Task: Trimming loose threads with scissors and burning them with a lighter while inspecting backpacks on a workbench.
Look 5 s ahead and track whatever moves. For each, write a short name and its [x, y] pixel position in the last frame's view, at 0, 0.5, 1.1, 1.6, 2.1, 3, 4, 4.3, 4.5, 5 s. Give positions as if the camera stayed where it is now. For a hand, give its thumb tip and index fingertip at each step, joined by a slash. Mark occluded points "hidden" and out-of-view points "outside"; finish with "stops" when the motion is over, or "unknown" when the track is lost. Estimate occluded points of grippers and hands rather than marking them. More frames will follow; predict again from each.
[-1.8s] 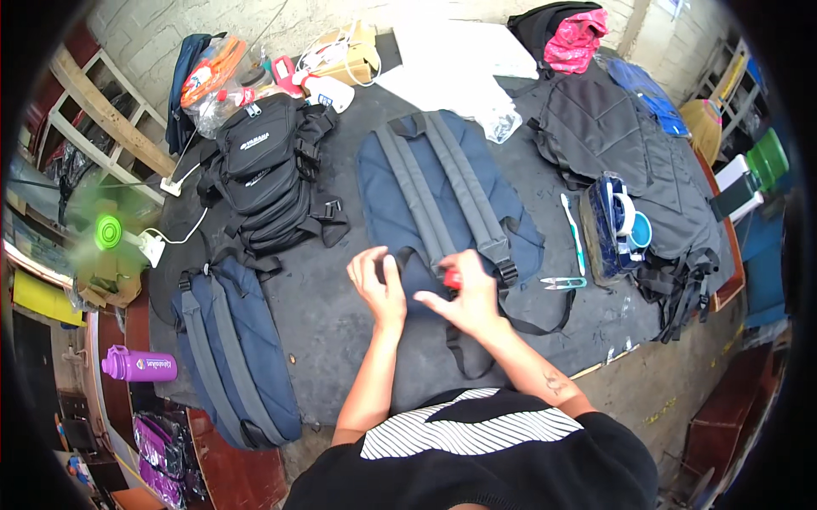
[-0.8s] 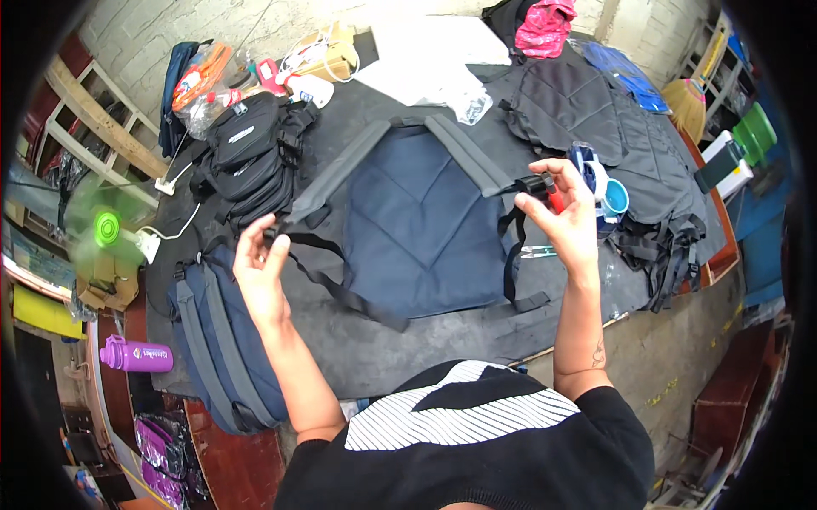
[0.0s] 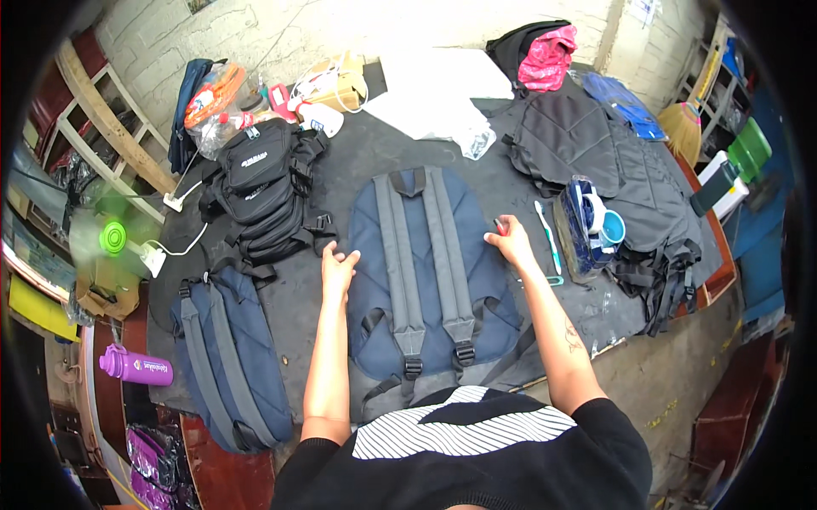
navy and black backpack panel with gray straps: [426, 274] [377, 121] [409, 233] stops
red lighter: [500, 228] [486, 112] [500, 244] [489, 328] [519, 288] [540, 255] stops
green-handled thread snips: [554, 280] [554, 280] [554, 280] [554, 280] [554, 280] [554, 280] [473, 289] [444, 305] [440, 313] [441, 318]
left hand: [357, 252]/[334, 242] [299, 140]/[294, 134] [338, 283]/[357, 258] [377, 332]/[395, 312] [406, 359]/[420, 334] [459, 303]/[461, 301] [412, 282]/[414, 283] [408, 322]/[410, 314] [415, 328]/[414, 322] [400, 312]/[402, 311]
right hand: [484, 234]/[498, 220] [463, 107]/[466, 104] [493, 253]/[494, 245] [479, 346]/[472, 334] [515, 295]/[518, 275] [543, 271]/[543, 266] [472, 302]/[479, 290] [443, 320]/[450, 303] [441, 333]/[449, 309] [441, 331]/[449, 314]

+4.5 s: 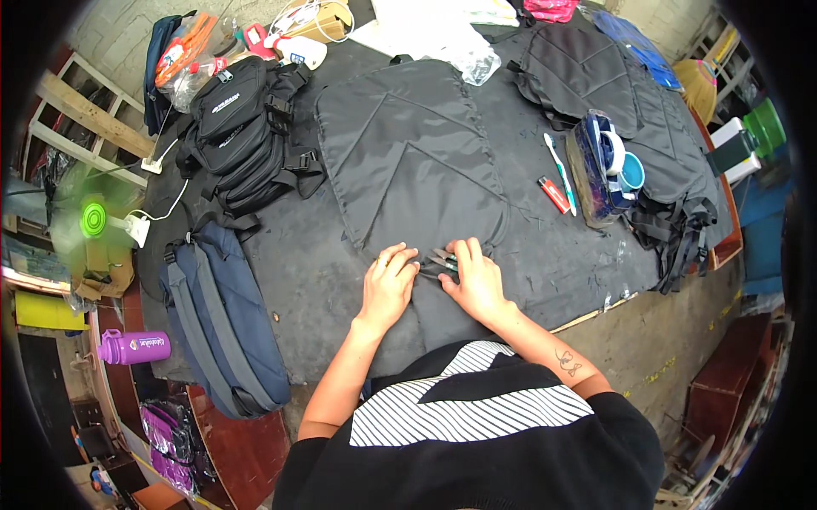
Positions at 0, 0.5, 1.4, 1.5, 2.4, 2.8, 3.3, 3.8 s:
green-handled thread snips: [443, 260] [443, 268] [431, 266] hidden hidden hidden hidden [445, 236]
left hand: [416, 272]/[414, 266] [398, 255]/[400, 254] [397, 262]/[399, 259] [400, 270]/[401, 265] [398, 263]/[402, 263] [394, 264]/[399, 261] [406, 308]/[410, 321] [418, 251]/[405, 213]
right hand: [444, 278]/[453, 251] [444, 276]/[453, 256] [435, 274]/[442, 269] [433, 276]/[442, 272] [429, 277]/[437, 271] [436, 267]/[444, 259] [515, 255]/[507, 256] [432, 252]/[446, 229]

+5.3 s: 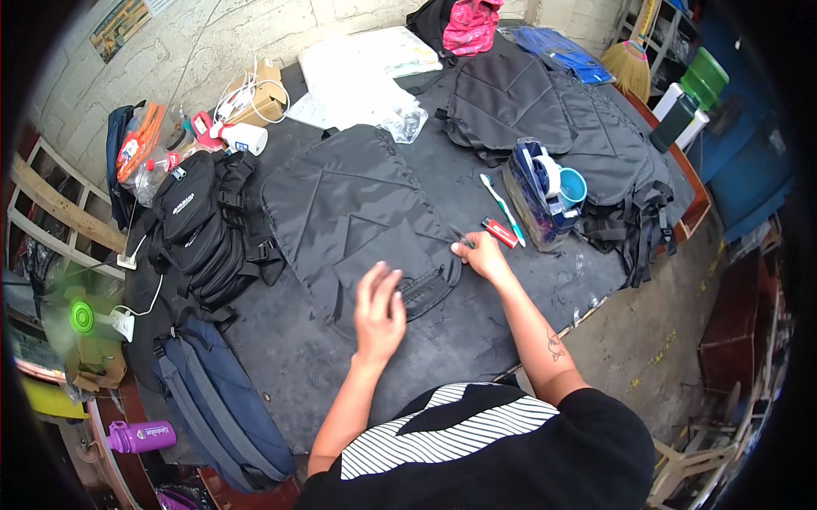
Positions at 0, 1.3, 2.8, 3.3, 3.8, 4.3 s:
navy and black backpack panel with gray straps: [357, 229] [359, 226] [384, 286] [384, 283] stops
green-handled thread snips: [465, 244] [489, 230] hidden [440, 207] stops
left hand: [395, 294]/[398, 274] [418, 221]/[414, 215] [429, 205]/[428, 205] [420, 194]/[419, 193] [419, 191]/[416, 190] [415, 189]/[412, 189]
right hand: [452, 248]/[460, 255] [479, 232]/[490, 224] [444, 192]/[450, 188] [435, 212]/[442, 202] [435, 206]/[443, 200] [432, 206]/[440, 199]

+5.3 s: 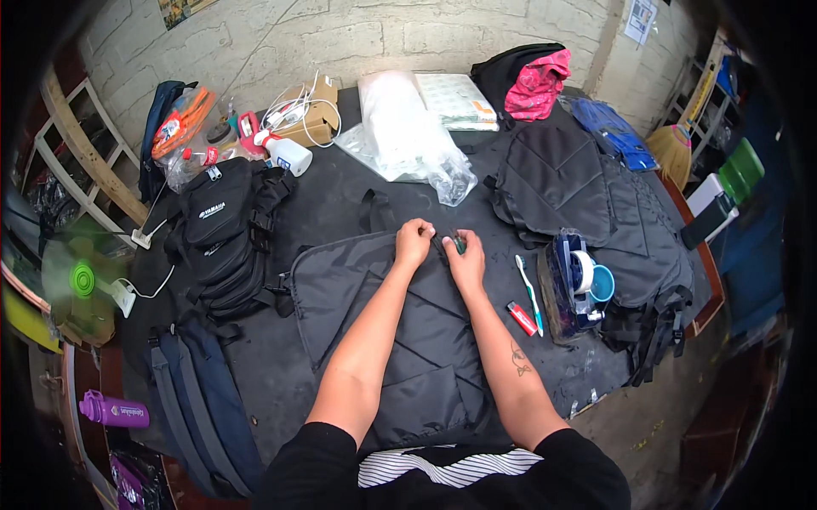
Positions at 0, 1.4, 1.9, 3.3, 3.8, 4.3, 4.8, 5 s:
navy and black backpack panel with gray straps: [402, 334] [392, 337] [389, 345] [185, 420] [201, 414] [226, 433] [218, 437] [194, 426]
green-handled thread snips: [458, 242] [437, 285] [439, 285] [306, 202] [271, 378] [320, 375] [285, 390] [290, 379]
left hand: [431, 227]/[428, 228] [303, 277]/[296, 269] [324, 366]/[330, 364] [157, 366]/[152, 345] [167, 453]/[153, 434] [179, 432]/[170, 415] [170, 433]/[162, 432] [141, 431]/[140, 430]
right hand: [447, 244]/[454, 234] [422, 288]/[434, 269] [424, 280]/[431, 284] [262, 284]/[271, 184] [273, 397]/[268, 389] [318, 393]/[319, 386] [283, 410]/[278, 390] [288, 401]/[282, 387]

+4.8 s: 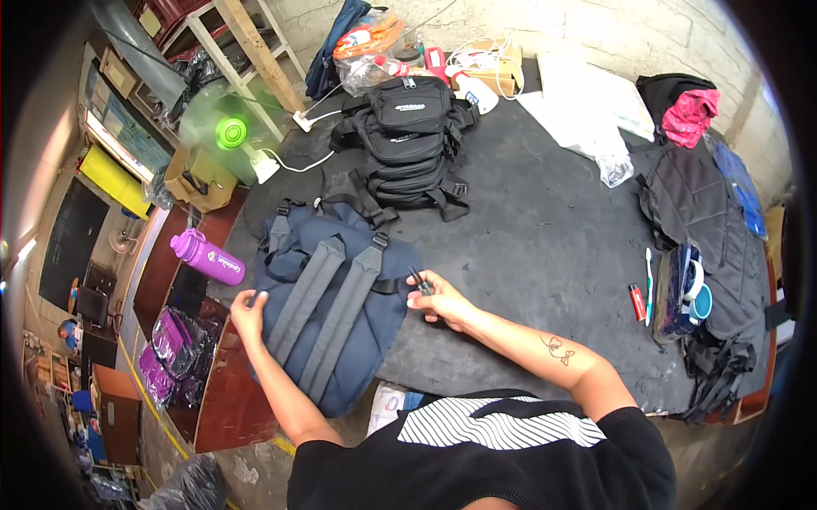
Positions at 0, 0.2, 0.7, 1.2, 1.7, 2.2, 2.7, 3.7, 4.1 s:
navy and black backpack panel with gray straps: [325, 306] [301, 290] [319, 278] [348, 281] stops
navy and black backpack panel with gray straps: [686, 201] [686, 201] [686, 201] [686, 201] [671, 181] [542, 178] [518, 188] [560, 220] [555, 218]
green-handled thread snips: [421, 283] [433, 273] [522, 280] hidden hidden hidden hidden [630, 94] [622, 107]
left hand: [264, 293]/[254, 290] [230, 282]/[228, 282] [250, 270]/[239, 272] [540, 277]/[540, 251] [554, 293]/[553, 264] [484, 214]/[476, 201] [547, 246]/[548, 220] [611, 82]/[597, 58] [609, 82]/[597, 63]
right hand: [412, 300]/[412, 282] [423, 292]/[420, 279] [520, 281]/[516, 294] [704, 232]/[713, 235] [697, 173]/[708, 165] [527, 201]/[535, 190] [572, 227]/[583, 206] [607, 105]/[625, 93] [600, 108]/[607, 115]

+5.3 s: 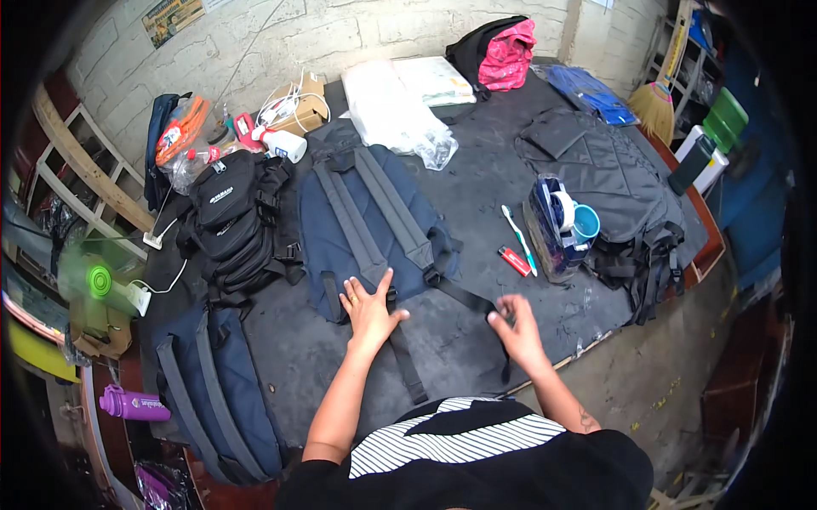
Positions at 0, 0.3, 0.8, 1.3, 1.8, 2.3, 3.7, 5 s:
navy and black backpack panel with gray straps: [373, 229] [374, 237] [357, 226] [376, 229] [374, 225] [374, 219] [378, 240] [373, 234]
green-handled thread snips: hidden hidden [364, 130] [422, 222] [453, 275] [440, 307] [464, 208] [447, 301]
left hand: [399, 311]/[384, 269] [359, 198]/[355, 177] [335, 97]/[321, 91] [360, 184]/[350, 165] [378, 308]/[356, 280] [387, 296]/[363, 292] [446, 342]/[444, 327] [406, 278]/[418, 266]
right hand: [490, 318]/[498, 306] [416, 241]/[421, 223] [333, 138]/[340, 137] [370, 303]/[381, 304] [442, 279]/[448, 269] [428, 311]/[430, 291] [430, 228]/[430, 216] [423, 305]/[425, 297]

